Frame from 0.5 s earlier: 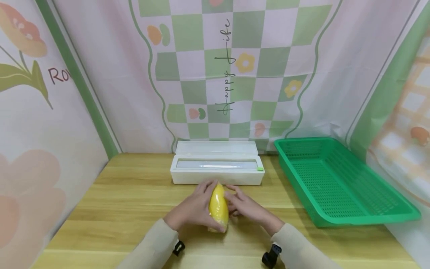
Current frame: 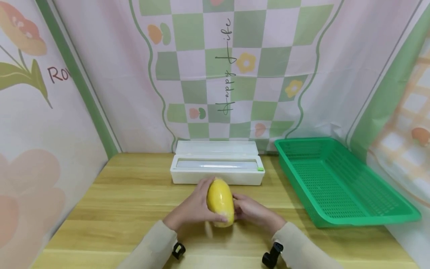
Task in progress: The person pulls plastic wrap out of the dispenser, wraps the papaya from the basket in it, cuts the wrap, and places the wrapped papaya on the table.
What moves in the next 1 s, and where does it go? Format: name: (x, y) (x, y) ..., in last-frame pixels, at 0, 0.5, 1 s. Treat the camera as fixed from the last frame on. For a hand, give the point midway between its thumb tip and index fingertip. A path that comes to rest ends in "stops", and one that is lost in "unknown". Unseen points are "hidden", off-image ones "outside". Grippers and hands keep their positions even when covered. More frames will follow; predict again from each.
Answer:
right hand: (235, 201) (241, 195) (238, 193)

